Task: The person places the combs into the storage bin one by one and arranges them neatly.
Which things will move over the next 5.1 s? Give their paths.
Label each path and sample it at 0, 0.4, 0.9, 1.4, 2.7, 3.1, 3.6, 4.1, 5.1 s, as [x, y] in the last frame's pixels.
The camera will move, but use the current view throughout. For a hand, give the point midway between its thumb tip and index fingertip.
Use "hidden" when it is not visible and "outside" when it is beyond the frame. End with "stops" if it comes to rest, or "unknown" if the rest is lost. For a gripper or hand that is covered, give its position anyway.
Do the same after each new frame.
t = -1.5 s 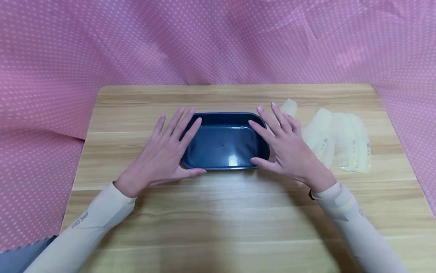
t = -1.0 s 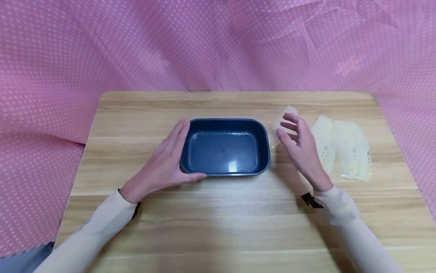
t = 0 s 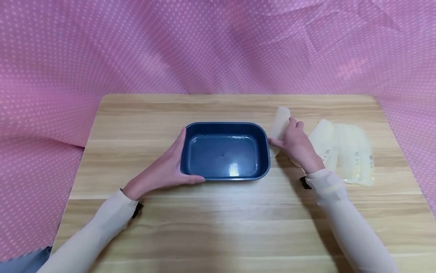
translucent cream plastic comb: [279, 130] [276, 128] [279, 124] [280, 120] [237, 134] [229, 142] [223, 151] [220, 161] [221, 166]
right hand: [277, 129] [275, 131] [282, 127] [285, 120] [248, 134] [240, 141] [233, 149] [228, 155] [227, 160]

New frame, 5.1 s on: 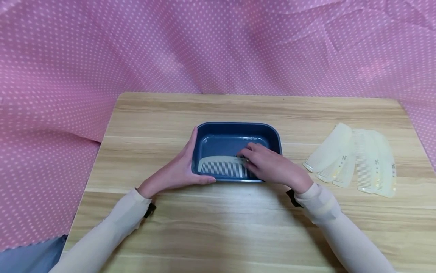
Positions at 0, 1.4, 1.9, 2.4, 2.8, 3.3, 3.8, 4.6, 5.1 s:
translucent cream plastic comb: [329, 147] [329, 147] [329, 147] [329, 147] [329, 147] [329, 147] [327, 152] [319, 143] [314, 140]
right hand: [238, 161] [255, 140] [276, 133] [300, 134] [317, 138] [330, 146] [332, 148] [324, 139] [320, 137]

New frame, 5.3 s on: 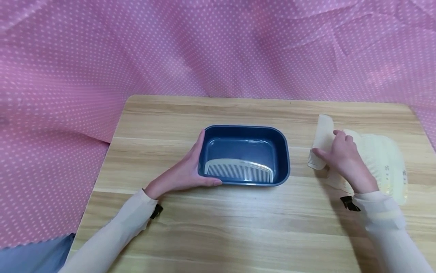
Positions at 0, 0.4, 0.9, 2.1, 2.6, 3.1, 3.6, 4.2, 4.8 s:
translucent cream plastic comb: [322, 142] [319, 140] [314, 138] [303, 132] [295, 128] [280, 137] [264, 146] [251, 155] [241, 168]
right hand: [324, 140] [320, 139] [315, 136] [309, 132] [303, 128] [289, 134] [274, 142] [262, 151] [249, 159]

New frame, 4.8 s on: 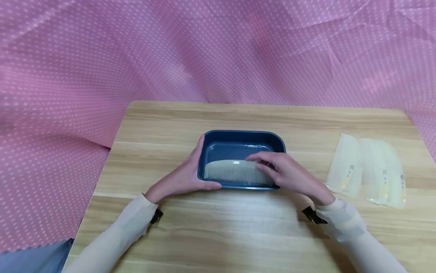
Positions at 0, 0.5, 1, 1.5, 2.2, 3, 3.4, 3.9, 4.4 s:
right hand: [248, 163] [244, 166] [246, 167] [246, 168] [279, 150] [328, 148] [327, 159] [333, 164] [337, 157]

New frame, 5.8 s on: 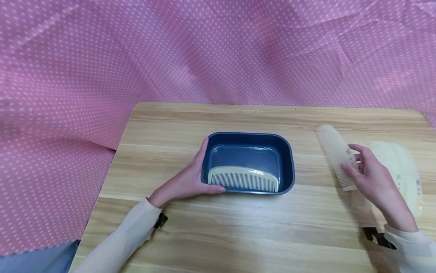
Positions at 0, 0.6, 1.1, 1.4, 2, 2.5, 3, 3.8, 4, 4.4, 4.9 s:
translucent cream plastic comb: [338, 157] [335, 149] [329, 147] [319, 145] [307, 147] [297, 150] [285, 151] [269, 157] [264, 158] [259, 159] [250, 165]
right hand: [343, 154] [343, 149] [334, 149] [328, 147] [317, 149] [309, 152] [296, 152] [281, 155] [277, 155] [272, 156] [261, 160]

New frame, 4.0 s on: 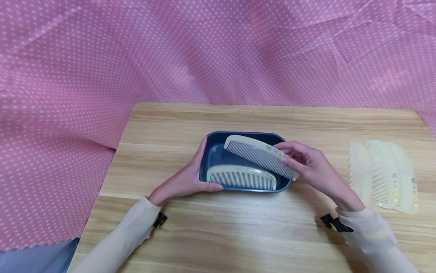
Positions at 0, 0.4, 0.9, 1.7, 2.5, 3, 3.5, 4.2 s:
translucent cream plastic comb: [262, 155] [257, 157] [248, 163] [243, 173] [242, 176] stops
right hand: [275, 154] [269, 154] [259, 158] [250, 166] [249, 171] [249, 173] [249, 172] [253, 157]

